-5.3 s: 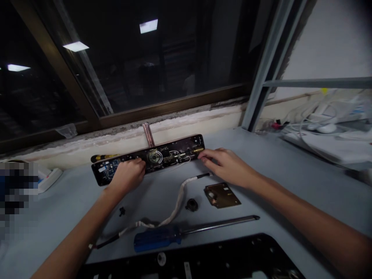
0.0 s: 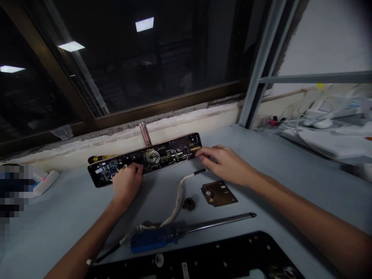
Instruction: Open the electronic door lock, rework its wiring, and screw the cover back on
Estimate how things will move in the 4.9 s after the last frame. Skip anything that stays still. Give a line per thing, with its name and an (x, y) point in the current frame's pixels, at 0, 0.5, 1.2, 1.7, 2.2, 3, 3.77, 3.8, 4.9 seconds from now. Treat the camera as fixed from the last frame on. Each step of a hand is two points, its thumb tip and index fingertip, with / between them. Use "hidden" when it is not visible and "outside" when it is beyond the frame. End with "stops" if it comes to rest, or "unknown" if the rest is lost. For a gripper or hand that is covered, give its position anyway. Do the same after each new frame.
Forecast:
right hand: (202, 157)/(196, 158) (201, 157)/(195, 158) (202, 157)/(196, 159) (202, 158)/(195, 159) (201, 157)/(195, 159) (145, 155)/(140, 149) stops

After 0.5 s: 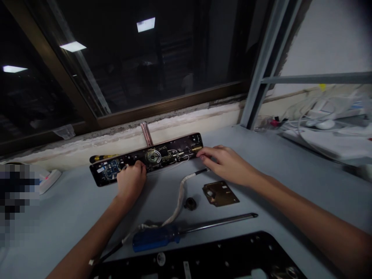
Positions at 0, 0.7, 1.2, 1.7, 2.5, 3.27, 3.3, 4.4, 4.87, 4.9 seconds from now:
right hand: (203, 157)/(197, 158) (203, 157)/(197, 159) (203, 158)/(196, 159) (203, 157)/(196, 159) (147, 155)/(142, 149) (147, 156)/(143, 151) stops

